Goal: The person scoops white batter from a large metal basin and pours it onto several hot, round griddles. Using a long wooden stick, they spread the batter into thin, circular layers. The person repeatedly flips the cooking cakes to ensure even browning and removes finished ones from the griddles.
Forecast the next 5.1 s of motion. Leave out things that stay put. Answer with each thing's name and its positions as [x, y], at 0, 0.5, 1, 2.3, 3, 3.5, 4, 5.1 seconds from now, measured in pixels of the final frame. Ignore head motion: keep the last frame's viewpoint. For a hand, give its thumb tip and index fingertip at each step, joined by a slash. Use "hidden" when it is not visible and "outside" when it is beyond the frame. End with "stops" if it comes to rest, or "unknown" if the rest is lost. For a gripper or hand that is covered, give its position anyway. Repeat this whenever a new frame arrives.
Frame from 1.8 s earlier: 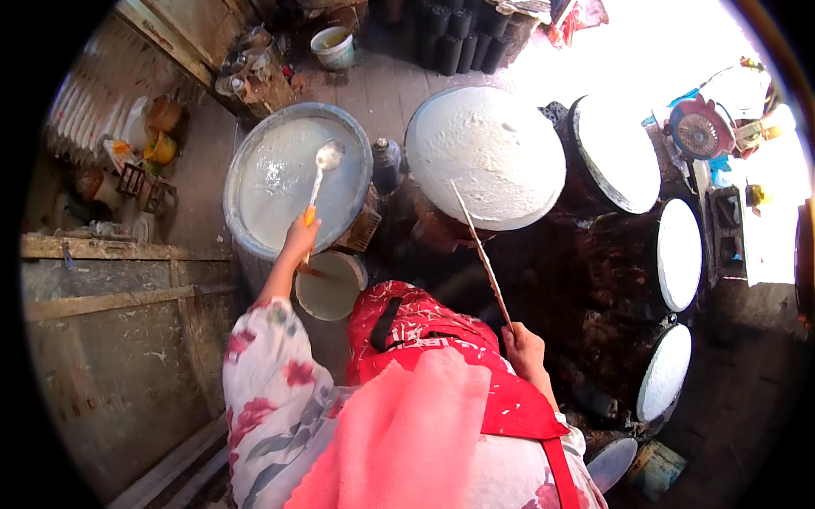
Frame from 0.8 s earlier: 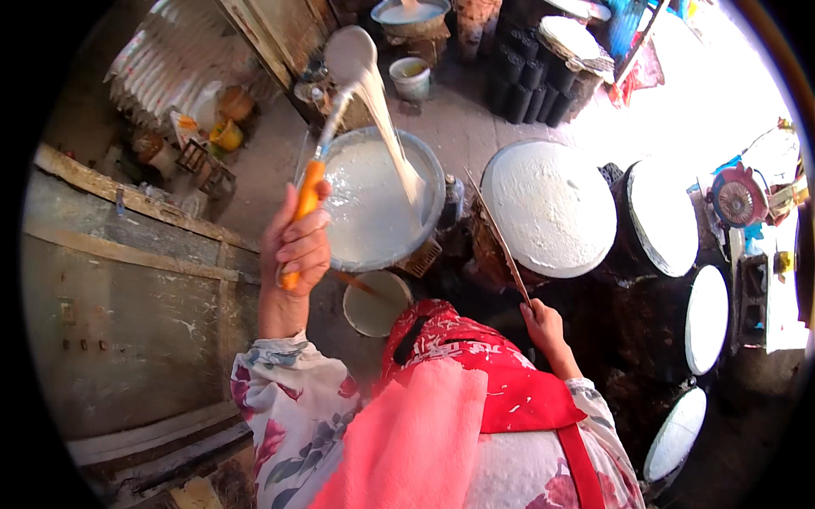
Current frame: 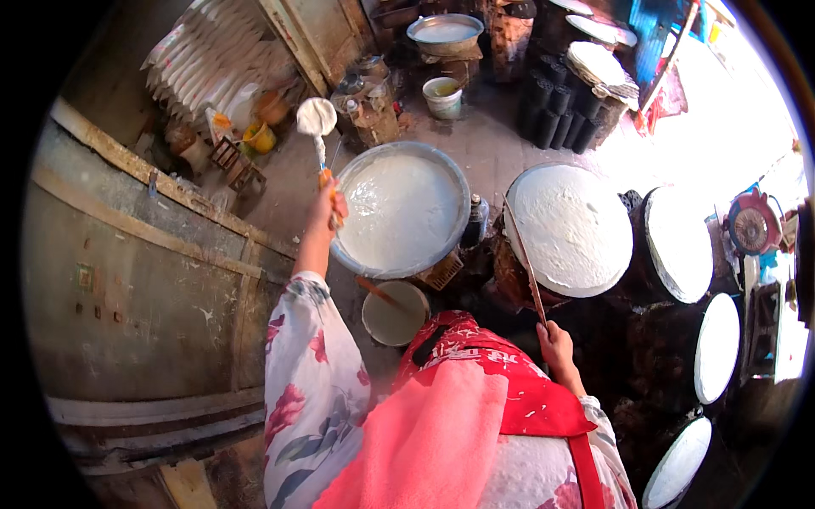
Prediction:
metal ladle with orange handle: [322, 162] [477, 110] [728, 315] outside outside outside outside outside
long flat wooden spreading stick: [527, 265] [595, 289] [666, 406] outside outside outside outside outside
left hand: [331, 178]/[337, 186] [467, 141]/[473, 142] [719, 309]/[714, 322] outside outside [649, 508]/outside [651, 504]/[660, 508] [645, 498]/[640, 503]
right hand: [540, 327]/[545, 334] [573, 349]/[568, 358] [640, 422]/[626, 425] outside outside outside outside outside

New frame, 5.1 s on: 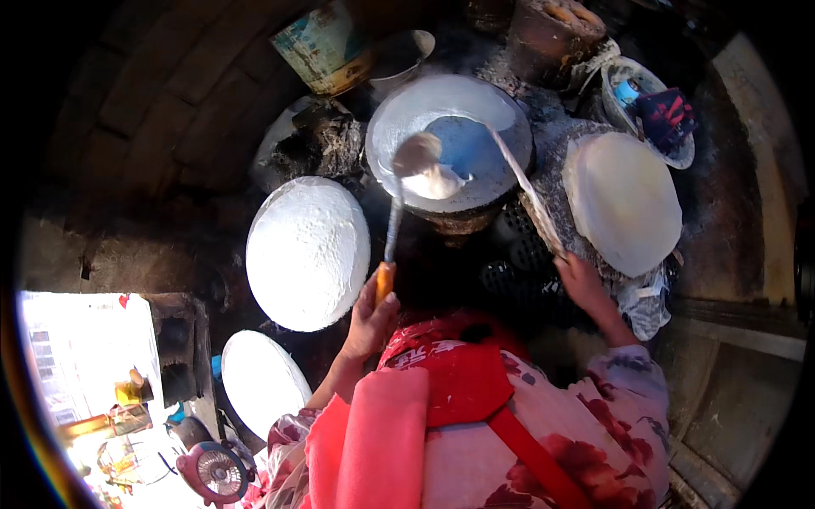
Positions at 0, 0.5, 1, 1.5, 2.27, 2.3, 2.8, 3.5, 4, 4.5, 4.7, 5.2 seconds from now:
metal ladle with orange handle: [392, 232] [355, 212] [371, 186] [411, 154] [420, 175] [419, 175] [389, 195] [392, 194] [355, 190] [304, 325] [302, 376] [324, 439]
long flat wooden spreading stick: [526, 191] [498, 199] [466, 211] [497, 178] [487, 152] [479, 157] [489, 141] [429, 169] [483, 112] [441, 175] [456, 153] [452, 216]
left hand: [393, 296]/[390, 268] [358, 280]/[351, 249] [372, 248]/[367, 222] [407, 207]/[404, 186] [417, 221]/[417, 204] [417, 221]/[418, 205] [393, 234]/[390, 221] [386, 221]/[395, 217] [342, 241]/[366, 220] [310, 375]/[319, 349] [316, 417]/[320, 392] [340, 469]/[344, 445]
right hand: [556, 261]/[560, 259] [502, 264]/[501, 270] [479, 259]/[485, 265] [532, 233]/[537, 238] [513, 205]/[515, 206] [503, 206]/[505, 207] [515, 185]/[515, 186] [449, 225]/[456, 231] [504, 178]/[508, 180] [491, 216]/[495, 219] [488, 196]/[497, 200] [494, 252]/[505, 251]

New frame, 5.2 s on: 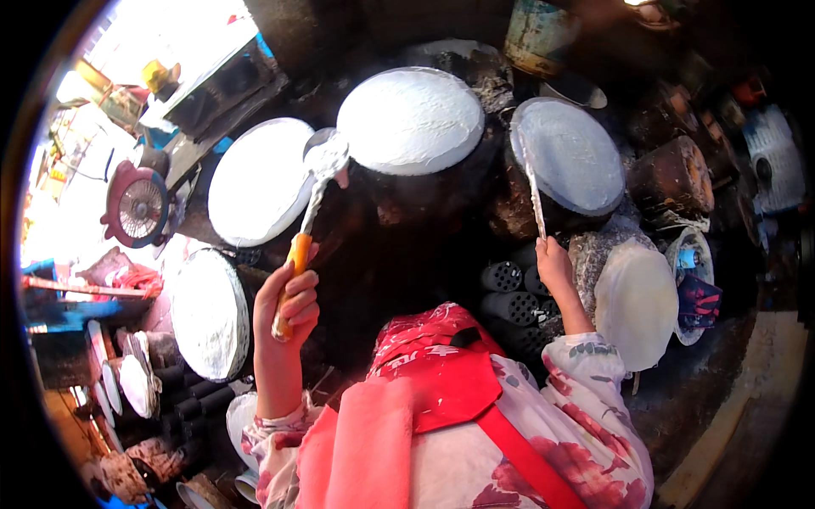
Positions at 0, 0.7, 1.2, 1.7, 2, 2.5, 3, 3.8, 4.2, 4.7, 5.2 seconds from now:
metal ladle with orange handle: [308, 223] [449, 139] [524, 131] [517, 154] [510, 136] [394, 182] [276, 334] [282, 470] [294, 478] [240, 404] [278, 394]
long flat wooden spreading stick: [534, 191] [558, 172] [558, 141] [530, 180] [543, 167] [542, 172] [553, 180] [220, 386] [166, 360] [318, 234] hidden
thin round flatbread: [210, 313] [210, 313] [210, 313] [210, 313] [210, 313] [210, 313] [210, 313] [206, 321] [191, 327] [335, 311] [695, 406]
left hand: [286, 264]/[316, 246] [439, 170]/[447, 166] [528, 159]/[521, 162] [520, 180]/[518, 180] [494, 170]/[508, 161] [389, 224]/[400, 211] [285, 363]/[292, 343] [315, 485]/[304, 470] [324, 491]/[312, 475] [260, 437]/[260, 416] [266, 435]/[285, 418]
right hand: [539, 238]/[543, 248] [556, 223]/[556, 234] [562, 180]/[557, 195] [533, 226]/[528, 238] [546, 214]/[535, 223] [547, 201]/[537, 215] [549, 197]/[536, 208] [248, 339]/[247, 336] [204, 327]/[205, 324] [355, 272]/[362, 271] [720, 445]/[719, 436]

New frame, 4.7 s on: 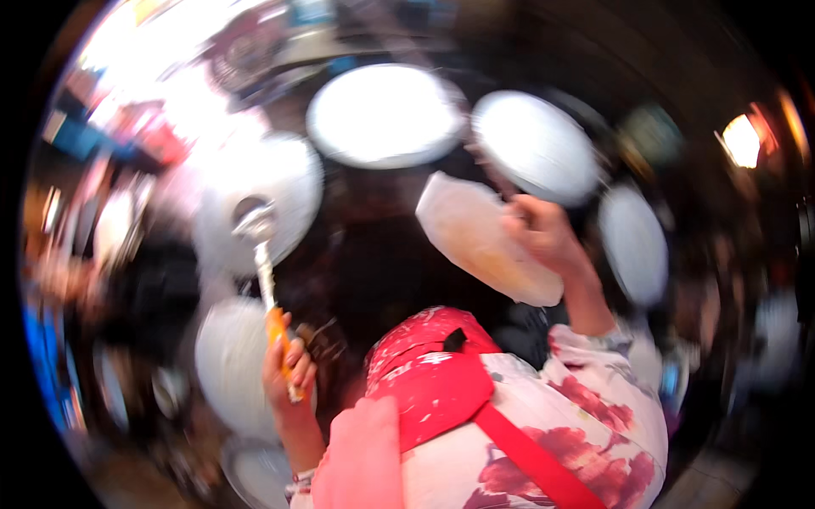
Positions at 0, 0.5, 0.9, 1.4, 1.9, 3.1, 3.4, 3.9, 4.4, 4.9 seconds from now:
metal ladle with orange handle: [269, 293] [384, 289] [437, 316] [397, 332] [325, 459] outside outside outside outside outside
long flat wooden spreading stick: [493, 172] outside [631, 494] [574, 275] [422, 324] [274, 506] outside [249, 456] [260, 457] [272, 435]
thin round flatbread: [484, 238] [679, 440] [624, 428] [633, 431] hidden hidden hidden hidden hidden hidden
left hand: [274, 341]/[284, 317] [331, 333]/[363, 322] [382, 350]/[417, 342] [384, 387]/[399, 359] [347, 473]/[353, 458] outside outside outside outside outside
right hand: [508, 218]/[510, 221] [679, 492]/[677, 487] [602, 482]/[596, 481] [562, 346]/[560, 349] [473, 316]/[481, 309] [309, 487]/[332, 485] [308, 507]/[312, 495] [298, 442]/[316, 437] [311, 442]/[329, 439] [325, 425]/[344, 424]

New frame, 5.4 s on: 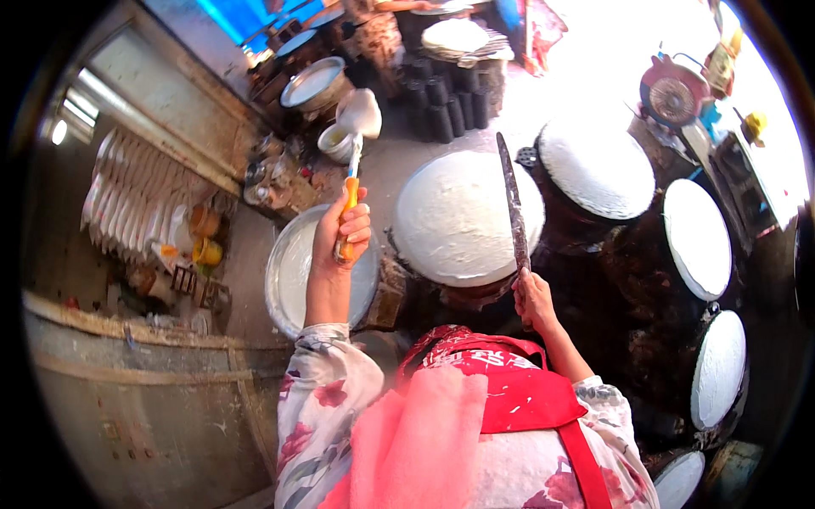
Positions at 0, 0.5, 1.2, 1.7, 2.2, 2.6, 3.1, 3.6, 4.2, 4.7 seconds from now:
metal ladle with orange handle: [353, 171] [588, 134] [613, 166] [589, 148] [556, 142] [544, 148] [538, 155] [525, 169] [519, 174] [550, 220]
long flat wooden spreading stick: [514, 206] [633, 197] [637, 197] [621, 166] [635, 170] [628, 162] [596, 159] [593, 154] [594, 144] [628, 225]
left hand: [342, 190]/[361, 188] [568, 143]/[587, 154] [608, 196]/[602, 173] [584, 178]/[575, 154] [556, 174]/[544, 153] [545, 182]/[536, 162] [543, 187]/[534, 180] [535, 204]/[528, 201] [526, 207]/[521, 210] [548, 262]/[536, 238]
right hand: [526, 268]/[517, 287] [622, 247]/[617, 248] [622, 242]/[620, 249] [618, 213]/[616, 217] [634, 212]/[631, 216] [633, 204]/[631, 207] [616, 201]/[616, 202] [628, 194]/[626, 194] [628, 175]/[626, 178] [669, 271]/[674, 272]

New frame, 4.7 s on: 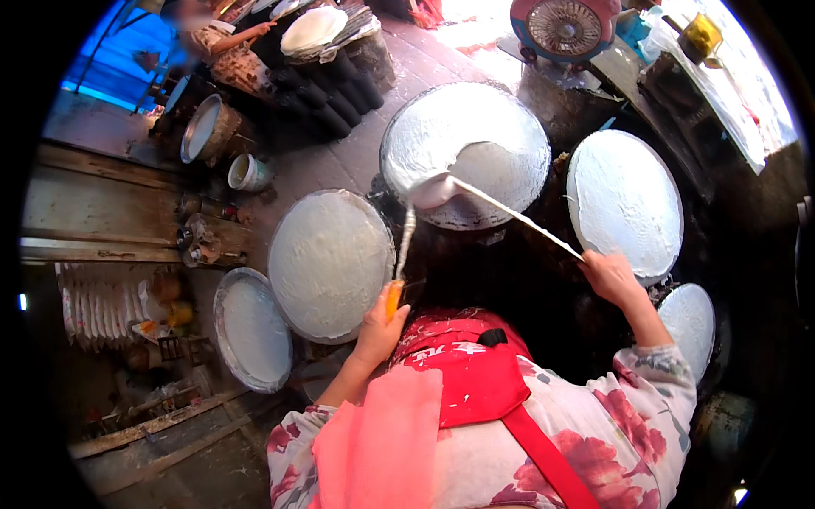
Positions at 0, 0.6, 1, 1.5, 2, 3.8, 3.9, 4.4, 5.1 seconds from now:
metal ladle with orange handle: [402, 257] [326, 240] [341, 236] [361, 227] [372, 229] [396, 213] [396, 214] [331, 228] [314, 253]
long flat wooden spreading stick: [520, 219] [469, 203] [484, 196] [483, 222] [515, 198] [473, 182] [439, 189] [517, 140] [466, 229]
left hand: [405, 308]/[390, 283] [339, 283]/[339, 267] [349, 282]/[351, 267] [359, 269]/[366, 258] [366, 270]/[374, 260] [398, 241]/[400, 241] [392, 242]/[401, 242] [317, 264]/[343, 251] [297, 284]/[321, 274]
right hand: [583, 267]/[591, 266] [482, 264]/[480, 272] [499, 259]/[498, 267] [505, 272]/[506, 278] [539, 257]/[538, 266] [491, 242]/[495, 249] [454, 247]/[459, 253] [516, 203]/[517, 209] [492, 268]/[498, 270]

